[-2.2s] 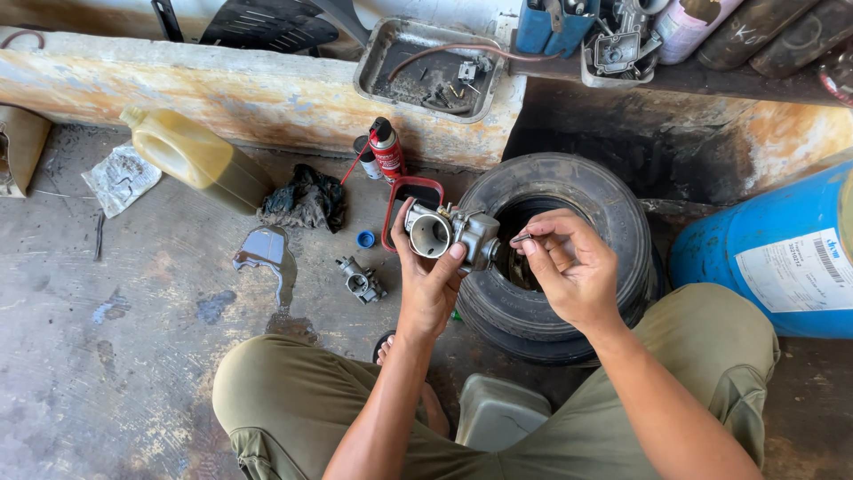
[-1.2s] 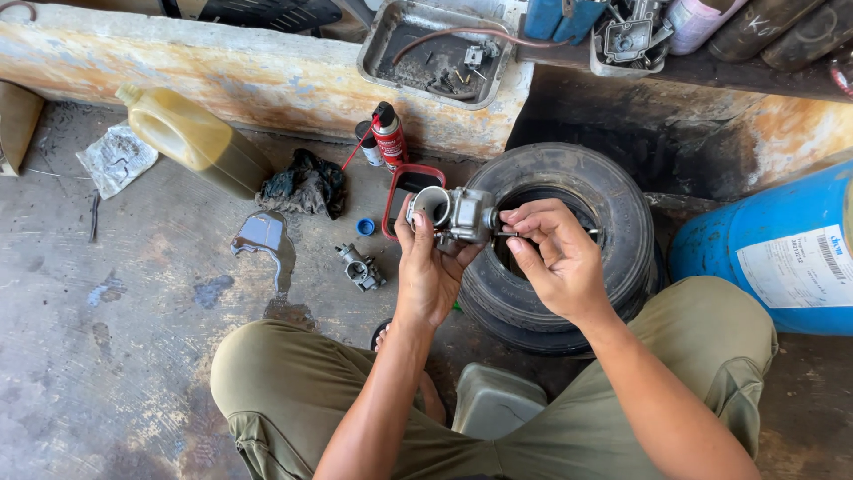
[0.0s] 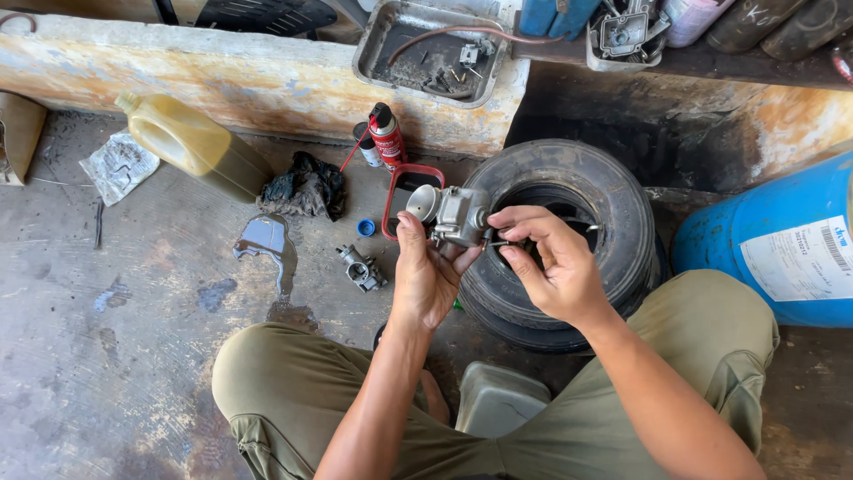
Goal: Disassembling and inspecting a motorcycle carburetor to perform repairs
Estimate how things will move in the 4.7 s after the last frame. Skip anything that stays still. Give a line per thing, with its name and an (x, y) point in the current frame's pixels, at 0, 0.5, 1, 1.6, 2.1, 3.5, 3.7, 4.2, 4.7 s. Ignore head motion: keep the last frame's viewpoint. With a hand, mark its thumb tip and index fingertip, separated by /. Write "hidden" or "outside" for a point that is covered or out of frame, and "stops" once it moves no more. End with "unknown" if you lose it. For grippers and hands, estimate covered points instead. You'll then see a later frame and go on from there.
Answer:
silver carburetor with flared intake: (448, 215) (455, 209) (449, 211) (463, 222) (461, 224) (435, 209) (432, 209) (420, 211) (356, 208)
small metal screw: (498, 244) (508, 229) (500, 240) (477, 251) (477, 247) hidden hidden hidden hidden
left hand: (398, 216)/(418, 206) (419, 209)/(408, 201) (447, 215)/(404, 209) (461, 227)/(449, 215) (465, 229)/(447, 215) (457, 220)/(412, 208) (457, 220)/(410, 205) (442, 218)/(399, 208) (379, 212)/(338, 212)
right hand: (503, 247)/(508, 236) (516, 231)/(519, 223) (506, 240)/(509, 234) (478, 250)/(485, 242) (485, 245)/(487, 237) (470, 223)/(479, 224) (463, 224)/(477, 221) (449, 222)/(463, 223) (427, 208)/(418, 214)

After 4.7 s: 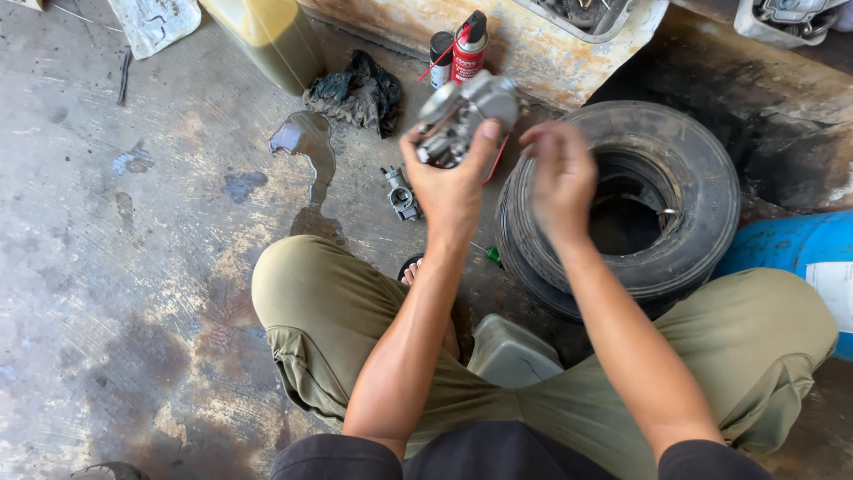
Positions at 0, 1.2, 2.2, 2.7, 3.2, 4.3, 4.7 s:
silver carburetor with flared intake: (465, 117) (478, 121) (528, 166) (531, 168) (547, 172) (567, 205) (588, 229)
green and black screwdriver: (493, 255) (493, 255) (789, 245) outside outside outside (805, 215)
left hand: (498, 126)/(437, 119) (488, 131)/(434, 118) (529, 164)/(497, 159) (520, 166)/(508, 174) (535, 172)/(523, 172) (558, 192)/(533, 201) (576, 207)/(559, 226)
right hand: (548, 135)/(524, 143) (496, 240)/(485, 243) (670, 260)/(685, 199) (733, 257)/(785, 225) (737, 253)/(838, 222) (690, 228)/(721, 202) (671, 220)/(663, 189)

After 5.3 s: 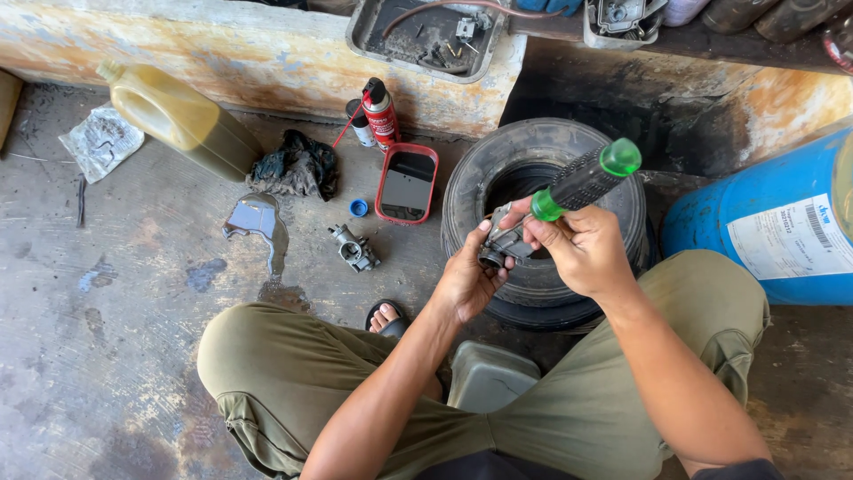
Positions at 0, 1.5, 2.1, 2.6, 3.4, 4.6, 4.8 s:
silver carburetor with flared intake: (507, 236) (503, 243) (498, 246) (496, 237) (490, 236) (465, 223) (462, 220)
left hand: (488, 219)/(490, 240) (487, 220)/(496, 241) (485, 223)/(496, 242) (480, 223)/(491, 242) (475, 221)/(480, 240) (455, 218)/(447, 231) (455, 218)/(442, 229)
right hand: (527, 217)/(517, 209) (507, 221)/(504, 211) (499, 231)/(502, 220) (501, 230)/(502, 222) (499, 230)/(501, 223) (533, 218)/(521, 202) (537, 210)/(522, 200)

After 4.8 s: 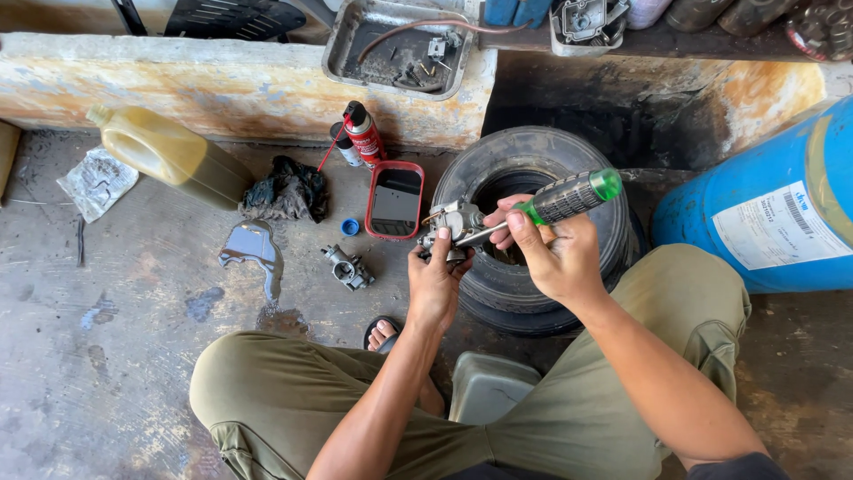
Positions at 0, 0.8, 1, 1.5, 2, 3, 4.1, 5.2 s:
silver carburetor with flared intake: (452, 228) (445, 224) (443, 220) (440, 219) (435, 219) (438, 212) (445, 211) (447, 210)
green and black screwdriver: (540, 209) (545, 210) (546, 208) (553, 215) (554, 214) (533, 208) (528, 232) (524, 235)
left hand: (443, 227)/(434, 239) (432, 223)/(422, 234) (434, 223)/(420, 233) (437, 224)/(413, 230) (433, 225)/(406, 229) (441, 237)/(391, 211) (409, 231)/(410, 226) (426, 233)/(423, 216)
right hand: (515, 215)/(501, 206) (525, 211)/(505, 207) (527, 209)/(507, 206) (538, 212)/(517, 209) (543, 212)/(517, 211) (473, 249)/(497, 229) (472, 249)/(506, 237) (471, 249)/(504, 242)

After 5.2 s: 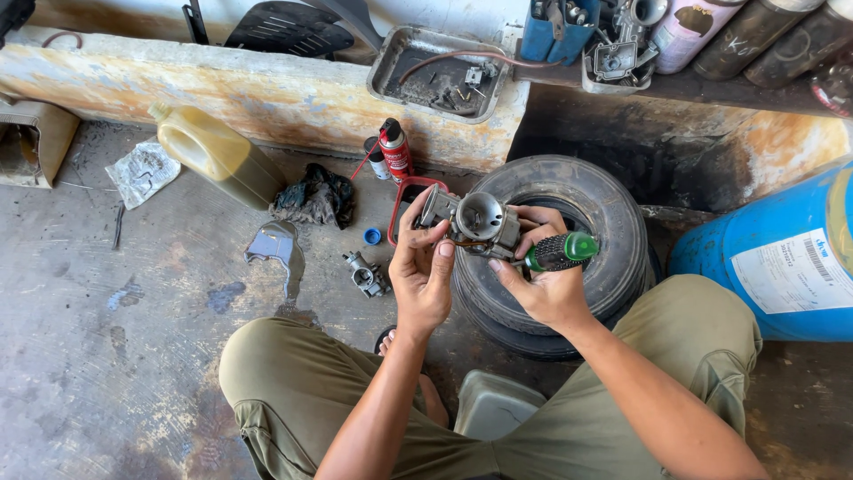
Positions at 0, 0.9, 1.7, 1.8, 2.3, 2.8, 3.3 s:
silver carburetor with flared intake: (473, 223) (474, 225) (472, 227) (472, 227) (469, 225) (449, 238) (430, 231)
green and black screwdriver: (545, 255) (526, 273) (510, 283) (508, 282) (524, 269) (507, 288) (528, 250)
left hand: (451, 243)/(449, 226) (443, 236)/(445, 242) (455, 230)/(452, 241) (453, 230)/(451, 240) (445, 233)/(413, 222) (436, 228)/(413, 224) (412, 227)/(409, 211)
right hand: (492, 263)/(525, 260) (483, 260)/(515, 268) (477, 268)/(513, 276) (475, 267)/(513, 275) (482, 267)/(513, 275) (477, 277)/(504, 281) (506, 258)/(516, 239)

